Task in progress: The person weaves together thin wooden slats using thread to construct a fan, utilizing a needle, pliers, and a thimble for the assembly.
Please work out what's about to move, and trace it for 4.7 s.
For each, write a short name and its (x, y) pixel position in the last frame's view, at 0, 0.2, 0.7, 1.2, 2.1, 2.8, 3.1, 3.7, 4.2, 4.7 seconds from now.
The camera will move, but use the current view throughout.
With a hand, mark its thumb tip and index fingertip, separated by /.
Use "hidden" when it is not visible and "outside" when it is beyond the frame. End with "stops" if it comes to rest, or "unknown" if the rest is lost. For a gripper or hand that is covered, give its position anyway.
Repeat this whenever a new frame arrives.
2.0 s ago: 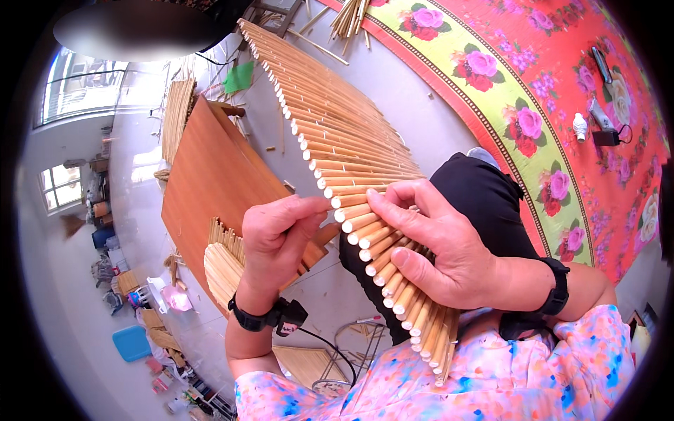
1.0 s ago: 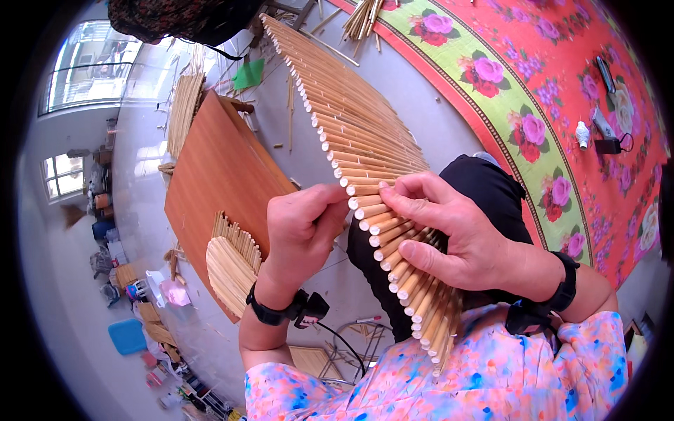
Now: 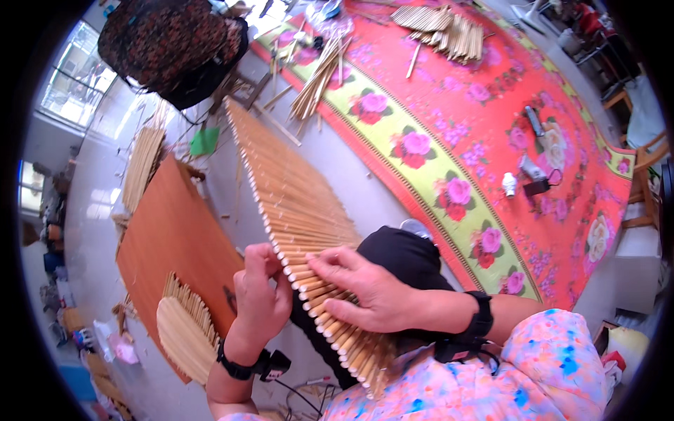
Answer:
large woven wooden slat panel: (303, 237) (312, 231) (325, 254) (306, 237) (436, 174) (329, 243) (305, 250) (309, 274) (318, 250) (326, 288)
left hand: (284, 267)/(276, 253) (284, 269)/(274, 253) (273, 236)/(304, 207) (242, 212)/(236, 213) (411, 268)/(398, 270) (375, 289)/(360, 287) (365, 297)/(344, 295) (258, 305)/(247, 297) (240, 298)/(221, 295) (233, 290)/(235, 291)
right hand: (327, 306)/(309, 258) (325, 304)/(307, 256) (342, 334)/(326, 278) (409, 414)/(390, 406) (403, 223)/(422, 193) (316, 261)/(337, 238) (295, 284)/(311, 245) (329, 310)/(334, 270) (363, 290)/(375, 267) (338, 324)/(342, 281)

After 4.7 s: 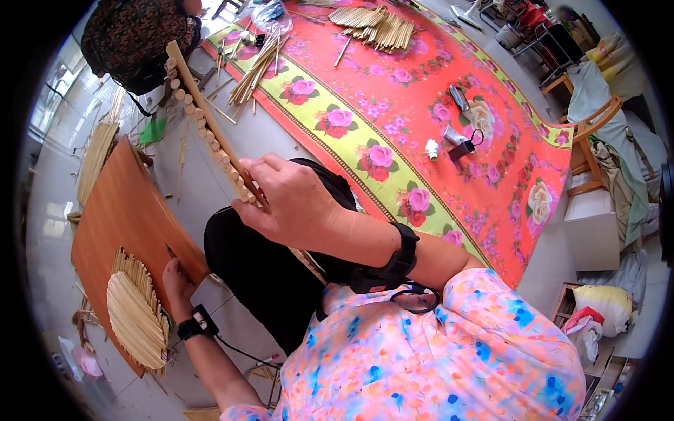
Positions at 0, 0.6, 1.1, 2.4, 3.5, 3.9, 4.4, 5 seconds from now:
large woven wooden slat panel: (234, 168) (229, 164) (219, 151) (230, 152) (231, 156) (232, 156) (222, 164) (197, 164)
dark metal pliers: (174, 258) (234, 254) (259, 230) (190, 276) (180, 277) stops
needle with white thread: hidden (256, 191) (256, 191) (256, 191) (256, 191) (251, 193) (158, 233) (160, 240)
left hand: (178, 260)/(181, 261) (275, 267)/(270, 267) (297, 236)/(289, 239) (202, 281)/(202, 268) (211, 227)/(199, 218) (254, 206)/(259, 205) (98, 247)/(99, 248) (89, 238)/(93, 244)
right hand: (243, 206)/(247, 165) (268, 189)/(274, 159) (273, 182)/(273, 159) (272, 183)/(284, 170) (280, 192)/(292, 181) (278, 200)/(281, 176) (257, 219)/(256, 180) (253, 230)/(250, 202)

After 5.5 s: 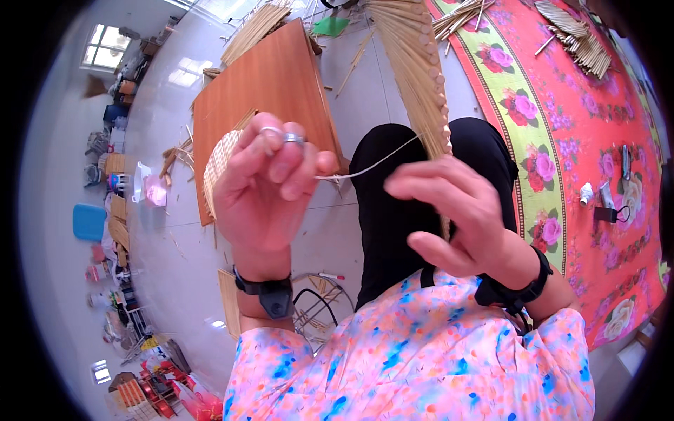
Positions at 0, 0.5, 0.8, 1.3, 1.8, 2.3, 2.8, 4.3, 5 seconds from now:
large woven wooden slat panel: (416, 89) (416, 89) (416, 89) (416, 89) (419, 86) (423, 80) stops
needle with white thread: (353, 175) (357, 205) (357, 208) (414, 217) (364, 178) (295, 133) (412, 132) (439, 135) (438, 137)
left hand: (262, 138)/(261, 143) (283, 161)/(299, 166) (286, 170)/(303, 174) (385, 225)/(398, 211) (343, 141)/(345, 137) (196, 129)/(198, 112) (384, 140)/(391, 125) (413, 155)/(423, 140) (412, 152)/(421, 139)
right hand: (410, 232)/(406, 188) (387, 217)/(381, 224) (367, 227)/(355, 227) (425, 223)/(422, 233) (485, 152)/(495, 133) (476, 145)/(485, 141) (481, 149)/(490, 150) (480, 150)/(485, 143) (468, 154)/(475, 138)

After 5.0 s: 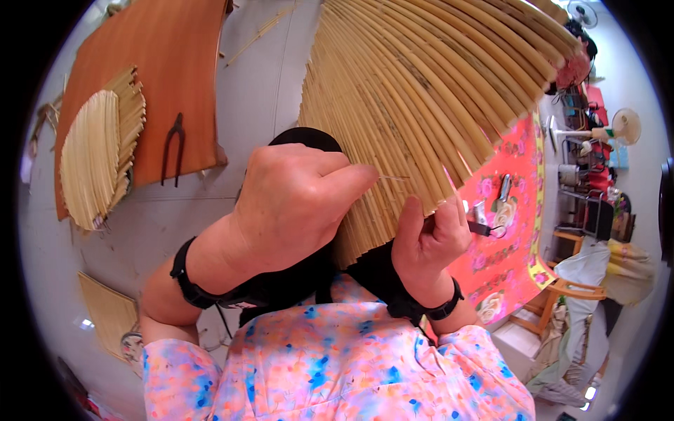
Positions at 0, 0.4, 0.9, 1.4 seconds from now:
large woven wooden slat panel: (413, 105) (382, 99) (345, 69) (344, 60)
needle with white thread: (392, 178) (327, 168) hidden hidden
left hand: (346, 183)/(365, 172) (306, 178)/(320, 168) (248, 187)/(245, 182) (256, 188)/(264, 173)
right hand: (404, 193)/(419, 180) (348, 213)/(388, 164) (346, 231)/(381, 186) (346, 228)/(390, 174)

